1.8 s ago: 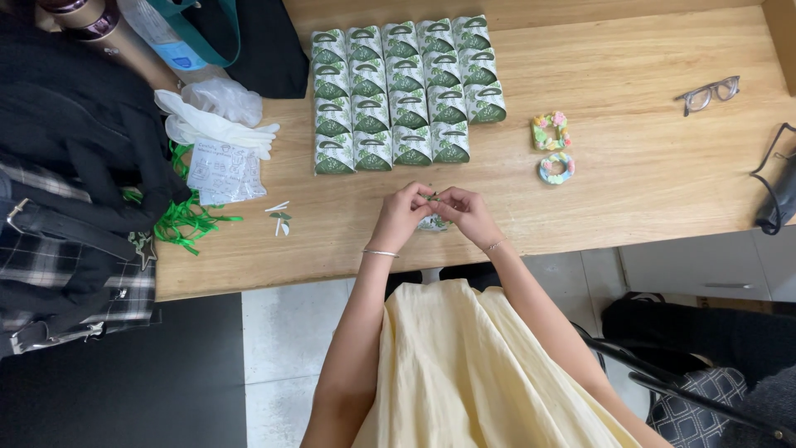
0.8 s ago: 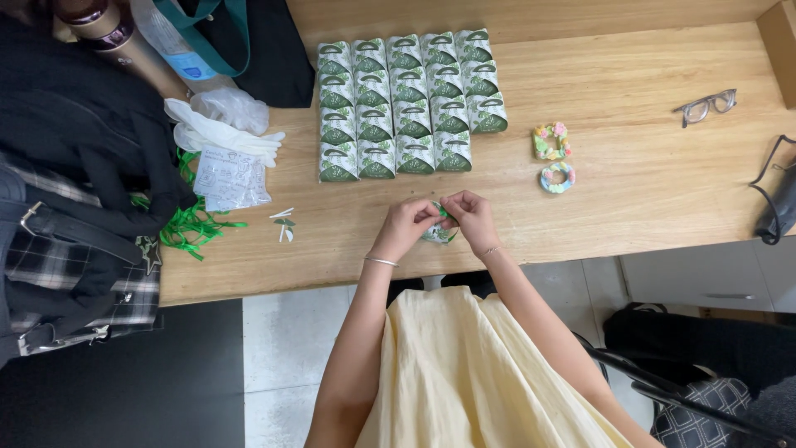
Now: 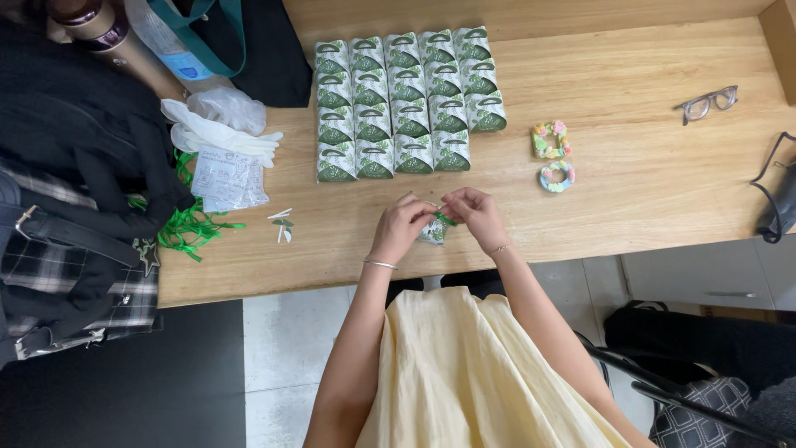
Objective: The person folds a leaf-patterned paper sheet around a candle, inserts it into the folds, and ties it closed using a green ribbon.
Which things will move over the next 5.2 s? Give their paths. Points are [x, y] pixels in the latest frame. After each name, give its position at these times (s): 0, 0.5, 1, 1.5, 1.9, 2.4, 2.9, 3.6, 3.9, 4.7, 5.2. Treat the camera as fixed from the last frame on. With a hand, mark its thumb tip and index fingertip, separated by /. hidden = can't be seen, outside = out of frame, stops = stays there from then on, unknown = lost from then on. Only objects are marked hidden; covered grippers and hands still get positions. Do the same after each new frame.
leaf-patterned paper box: [432, 231] [432, 238] [437, 238] [429, 230] [429, 217] [432, 216] [436, 222] [491, 145] [483, 136] [492, 140] [492, 140]
green ribbon: [443, 218] [437, 227] [443, 225] [440, 215] [431, 211] [430, 209] [432, 213] [487, 139] [477, 127] [490, 126] [490, 126]
leaf-patterned paper box: [486, 113] [486, 113] [486, 113] [486, 113] [486, 113] [486, 113] [486, 113] [486, 113] [486, 113] [488, 99] [450, 183]
left hand: [433, 218]/[433, 209] [433, 218]/[431, 217] [439, 221]/[438, 216] [426, 214]/[428, 210] [414, 214]/[416, 213] [411, 213]/[411, 212] [436, 242]/[421, 199] [418, 231]/[419, 228] [420, 230]/[419, 228] [420, 231]/[419, 229] [351, 223]/[353, 216]
right hand: [450, 198]/[444, 202] [448, 212]/[444, 206] [449, 209]/[451, 198] [453, 205]/[458, 192] [461, 203]/[470, 190] [462, 205]/[477, 194] [447, 230]/[436, 193] [492, 157]/[493, 130] [482, 151]/[483, 121] [501, 90]/[501, 84] [459, 171]/[461, 163]

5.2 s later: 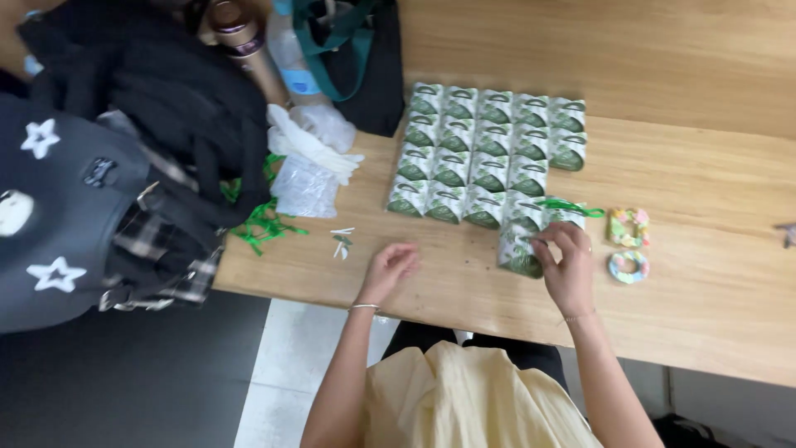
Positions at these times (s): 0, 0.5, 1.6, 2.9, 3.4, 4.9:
leaf-patterned paper box: [522, 250] [486, 260] [485, 278] [504, 269] [513, 273] [539, 302]
green ribbon: hidden hidden [470, 248] [498, 300] [501, 302] [531, 288]
left hand: [410, 256]/[413, 250] [289, 236]/[277, 218] [463, 260]/[450, 249] [495, 266]/[498, 257] [497, 269]/[492, 266] [500, 235]/[506, 240]
right hand: [537, 244]/[542, 236] [497, 261]/[495, 254] [493, 261]/[481, 248] [501, 275]/[499, 272] [502, 276]/[498, 273] [536, 284]/[528, 269]

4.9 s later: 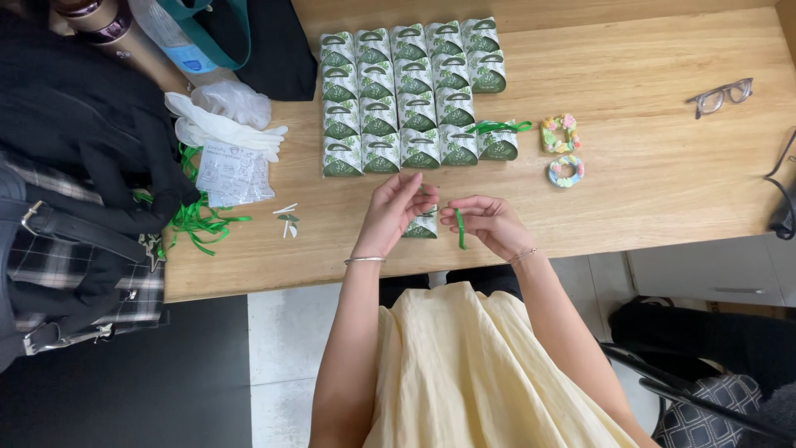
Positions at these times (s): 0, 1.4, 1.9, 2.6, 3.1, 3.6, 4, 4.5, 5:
green ribbon: [458, 221] [438, 180] [423, 201] [451, 196] [445, 200] [444, 204] [431, 204] [431, 214] [428, 204]
left hand: [413, 179]/[421, 182] [439, 183]/[445, 182] [449, 191]/[445, 185] [445, 220]/[435, 217] [441, 215]/[437, 210] [437, 213]/[440, 207] [433, 212]/[429, 211] [432, 205]/[434, 195] [375, 190]/[383, 192]
right hand: [463, 217]/[452, 204] [454, 192]/[443, 191] [435, 220]/[430, 217] [447, 200]/[442, 203] [443, 209]/[444, 203] [447, 208]/[447, 202] [444, 220]/[439, 209] [442, 222]/[436, 212] [470, 203]/[463, 201]

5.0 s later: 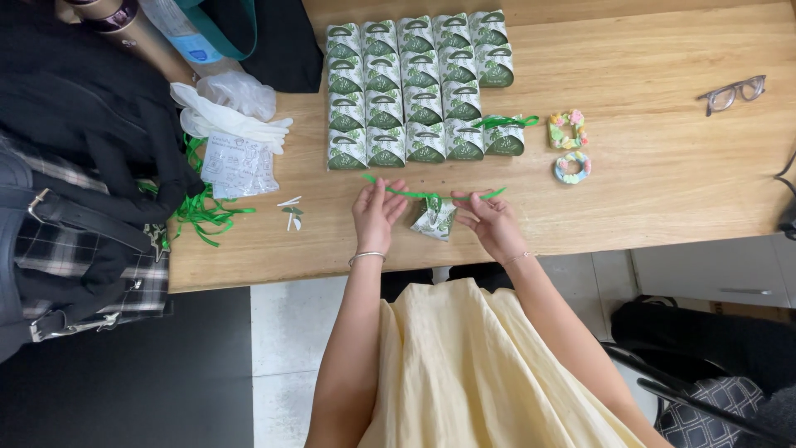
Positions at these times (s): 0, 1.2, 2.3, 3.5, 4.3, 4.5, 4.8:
green ribbon: [433, 197] [437, 208] [434, 209] [437, 201] [436, 208] [437, 210] [435, 216]
left hand: [379, 182]/[388, 184] [408, 200]/[388, 175] [409, 206]/[404, 208] [433, 208]/[431, 201] [437, 212]/[430, 191] [433, 215]/[434, 197] [437, 218]/[437, 209]
right hand: [475, 196]/[468, 195] [474, 209]/[484, 190] [461, 215]/[461, 215] [446, 203]/[440, 197] [442, 209]/[438, 206] [439, 216]/[436, 208] [439, 217]/[437, 213]

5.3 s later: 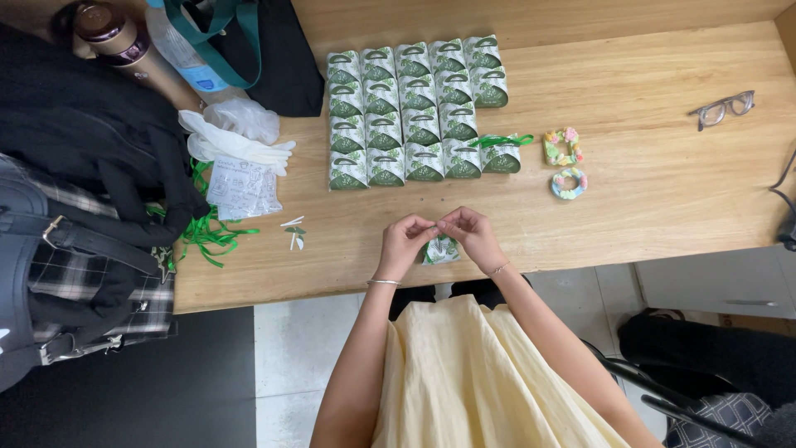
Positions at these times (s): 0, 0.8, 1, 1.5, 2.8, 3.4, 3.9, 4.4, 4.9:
left hand: [435, 230]/[433, 228] [440, 239]/[438, 233] [441, 237]/[438, 233] [437, 232]/[437, 226] [445, 236]/[441, 228] [415, 240]/[411, 239] [411, 236]/[407, 236] [422, 245]/[412, 229] [435, 259]/[426, 240]
right hand: [443, 225]/[442, 223] [442, 224]/[445, 223] [442, 226]/[444, 224] [450, 220]/[444, 223] [452, 223]/[448, 228] [462, 223]/[458, 228] [460, 226]/[459, 230] [456, 230]/[455, 229] [456, 251]/[455, 230]

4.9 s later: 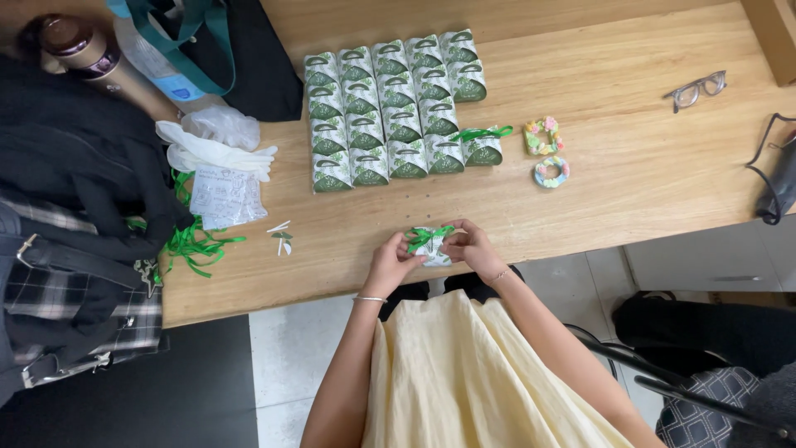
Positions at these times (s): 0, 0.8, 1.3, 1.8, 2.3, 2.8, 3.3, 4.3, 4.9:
leaf-patterned paper box: [430, 248] [495, 91] [483, 113] [483, 120] [483, 120] [483, 120] [483, 120] [474, 114] [472, 108]
green ribbon: [428, 235] [494, 77] [482, 103] [477, 104] [477, 104] [477, 104] [477, 104] [468, 98] [475, 107]
leaf-patterned paper box: [468, 83] [468, 83] [468, 83] [468, 83] [472, 84] [501, 59] [438, 223] [415, 217] [415, 217]
left hand: [426, 258]/[416, 239] [428, 269]/[399, 224] [429, 268]/[401, 223] [431, 268]/[402, 224] [432, 269]/[403, 226] [430, 269]/[402, 225] [370, 244]/[368, 238] [293, 282]/[290, 280] [302, 272]/[300, 268]
right hand: [446, 249]/[444, 227] [508, 96]/[519, 69] [500, 116]/[502, 91] [506, 94]/[504, 73] [480, 77]/[477, 69] [516, 53]/[513, 45] [444, 209]/[440, 204] [477, 100]/[485, 97] [487, 93]/[478, 95]

